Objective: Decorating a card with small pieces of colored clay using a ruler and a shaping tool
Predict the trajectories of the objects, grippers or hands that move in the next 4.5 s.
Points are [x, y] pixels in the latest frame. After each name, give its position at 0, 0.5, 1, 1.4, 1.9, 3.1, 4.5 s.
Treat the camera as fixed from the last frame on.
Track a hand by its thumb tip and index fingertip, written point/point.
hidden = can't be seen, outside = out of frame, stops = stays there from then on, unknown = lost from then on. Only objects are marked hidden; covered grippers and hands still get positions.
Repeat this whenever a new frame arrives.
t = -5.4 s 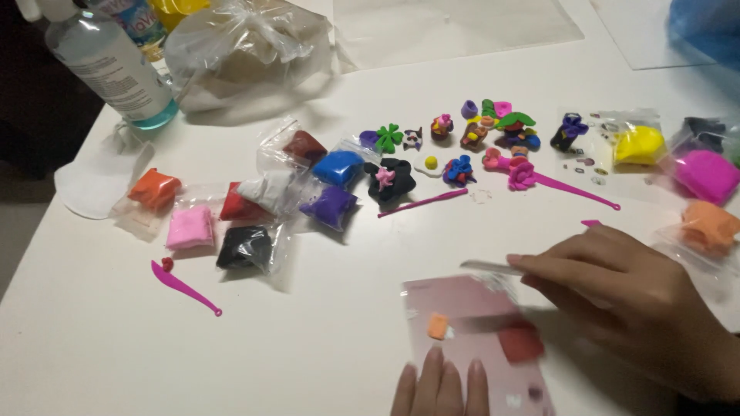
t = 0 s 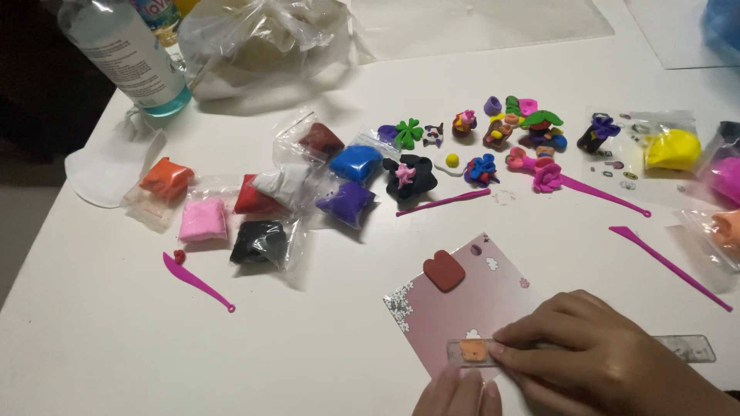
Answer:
pink card with clay pieces: hidden [459, 311] [498, 321] [506, 323] [527, 347] [540, 361] [540, 361]
clear plastic ruler: [580, 350] [554, 345] [629, 275] stops
pink shaping tool with angled blade: [671, 267] [671, 267] [671, 267] [663, 259] [593, 288] [557, 305] [584, 267]
right hand: [512, 378]/[488, 353] [555, 349]/[531, 322] [622, 256]/[619, 235] [653, 263]/[667, 276] [577, 294]/[567, 296] [552, 312]/[542, 321] [622, 226]/[620, 198]

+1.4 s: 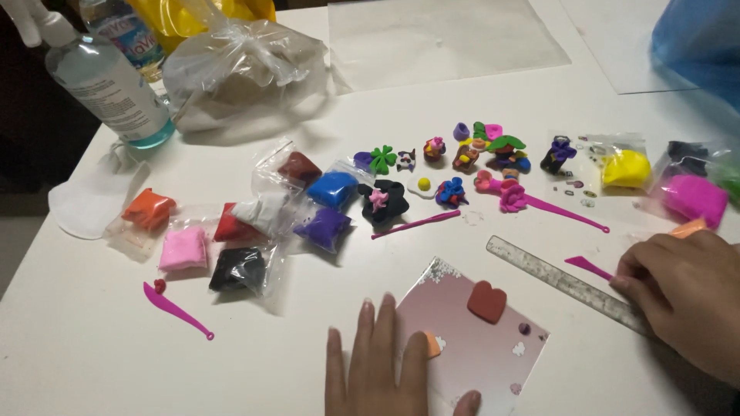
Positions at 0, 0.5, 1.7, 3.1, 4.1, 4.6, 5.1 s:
pink card with clay pieces: [468, 341] [492, 364] [504, 377] stops
pink shaping tool with angled blade: [607, 275] [531, 306] [512, 322] [545, 284] [545, 284] [545, 284] [533, 290]
left hand: [482, 395]/[424, 354] [463, 395]/[444, 377] [480, 401]/[453, 365] [511, 408]/[480, 358] [488, 387]/[475, 367] [495, 399]/[475, 367] [485, 401]/[463, 365]
right hand: [615, 277]/[629, 289] [540, 310]/[531, 312] [517, 328]/[508, 338] [580, 244]/[578, 216] [583, 302]/[584, 262] [607, 282]/[605, 273] [553, 296]/[526, 274]

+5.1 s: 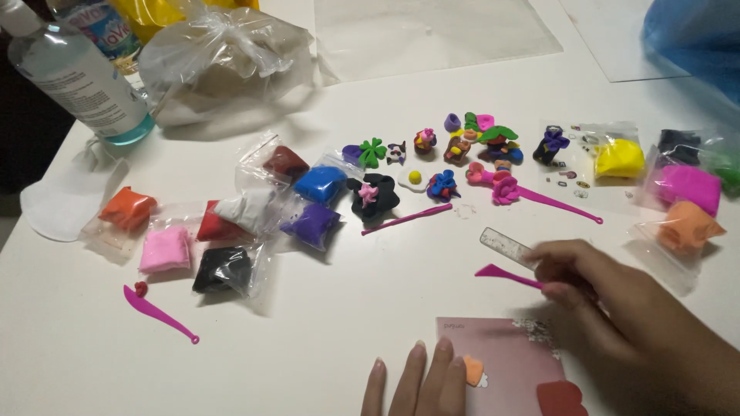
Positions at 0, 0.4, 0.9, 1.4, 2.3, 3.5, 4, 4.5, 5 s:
pink card with clay pieces: [502, 372] [502, 372] [502, 372] [502, 372] [508, 375] [498, 373] [486, 370] stops
clear plastic ruler: [520, 251] [520, 251] [520, 251] [520, 251] [565, 277] [511, 340] [506, 330] [502, 329] [499, 328]
pink shaping tool with angled blade: [530, 282] [529, 308] [520, 327] [521, 335] [582, 255] [573, 356] [564, 341] [560, 336] [558, 330]
left hand: [481, 397]/[459, 361] [489, 373]/[470, 366] [487, 372]/[472, 367] [487, 373]/[473, 367] [490, 366]/[462, 351] [501, 406]/[465, 351] [484, 400]/[448, 346] [454, 377]/[457, 355] [455, 378]/[456, 352]
right hand: [549, 288]/[522, 266] [522, 319]/[509, 325] [515, 341]/[502, 341] [519, 348]/[505, 345] [572, 283]/[582, 277] [523, 344]/[516, 350] [512, 345]/[552, 341] [508, 345]/[509, 344] [505, 340]/[534, 341]

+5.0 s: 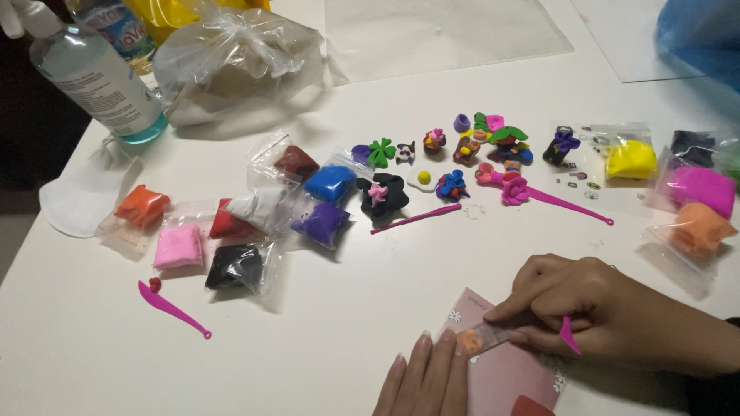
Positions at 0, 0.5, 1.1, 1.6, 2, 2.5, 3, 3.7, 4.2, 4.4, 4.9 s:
pink card with clay pieces: [493, 367] [493, 367] [508, 373] [509, 380] [506, 380] [497, 376] [486, 370] [476, 364] stops
clear plastic ruler: [506, 327] [514, 322] [528, 273] [540, 273] [540, 273] [543, 274] [506, 319] [500, 337] [503, 324] [500, 351] [494, 362]
pink shaping tool with angled blade: [567, 329] [581, 319] [568, 280] [572, 279] [551, 295] [570, 244] [543, 322] [535, 355] [543, 337] [574, 370] [547, 405]
left hand: [462, 376]/[463, 351] [488, 391]/[453, 343] [483, 399]/[465, 351] [494, 388]/[480, 363] [490, 406]/[461, 352] [467, 410]/[460, 398] [498, 391]/[490, 360] [486, 365]/[430, 331] [507, 405]/[487, 360] [493, 413]/[478, 367] outside/[474, 372]
right hand: [513, 339]/[542, 340] [523, 328]/[566, 327] [530, 289]/[583, 298] [555, 268]/[549, 316] [552, 285]/[528, 320] [550, 283]/[580, 281] [520, 333]/[501, 319] [531, 347]/[526, 350] [528, 345]/[497, 325] [534, 361]/[560, 366] [536, 373]/[554, 385]

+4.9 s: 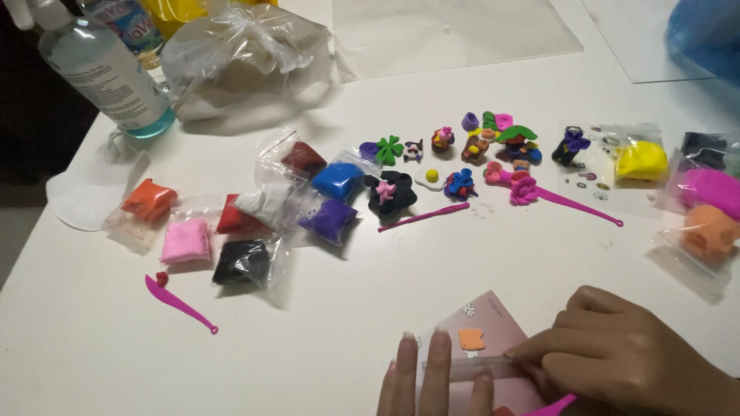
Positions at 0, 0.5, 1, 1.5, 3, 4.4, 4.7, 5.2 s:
pink card with clay pieces: [483, 363] [483, 363] [488, 363] hidden [502, 340] [507, 341] [507, 341] [482, 329]
clear plastic ruler: [504, 362] [504, 351] [533, 300] [548, 264] [530, 348] [553, 332] [549, 330] [559, 307]
pink shaping tool with angled blade: [557, 406] [542, 402] [611, 328] [612, 296] [573, 400] [607, 368] [600, 365] [615, 333]
left hand: outside/[484, 371] outside/[482, 372] [508, 408]/[455, 374] unknown
right hand: [547, 374]/[564, 386] [541, 382]/[555, 383] [570, 324]/[568, 336] [573, 283]/[568, 284] [569, 377]/[573, 375] [599, 336]/[604, 352] [597, 330]/[602, 350] [596, 331]/[613, 352]

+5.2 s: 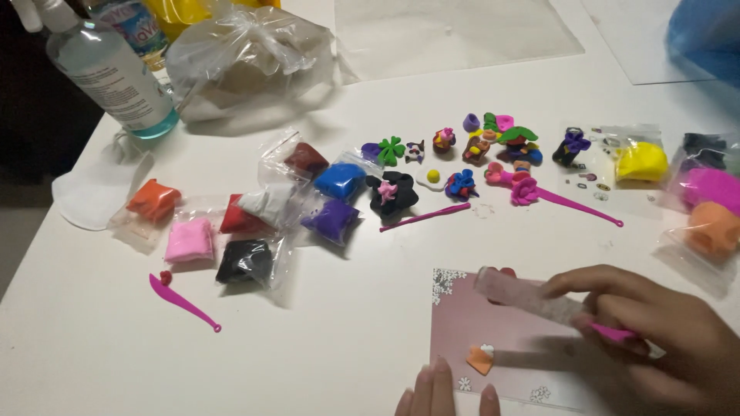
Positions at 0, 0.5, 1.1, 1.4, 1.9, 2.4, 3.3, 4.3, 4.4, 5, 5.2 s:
pink card with clay pieces: [484, 330] [465, 322] [471, 322] stops
clear plastic ruler: [561, 307] [533, 329] [533, 342] [539, 346] [536, 350] [541, 353] [542, 356] [546, 356] [547, 356] [535, 353] [530, 354]
pink shaping tool with angled blade: [616, 334] [560, 368] [569, 344] [569, 346] [567, 358] [561, 363] [562, 415] [559, 404] [561, 395] [565, 369] [569, 381]
right hand: [597, 332]/[614, 353] [556, 361]/[552, 370] [526, 364]/[551, 368] [523, 366]/[571, 380] [522, 376]/[537, 368] [520, 377]/[520, 365] [537, 398]/[504, 361] [551, 382]/[564, 398] [544, 384]/[546, 383] [535, 381]/[531, 358] [540, 363]/[546, 365]

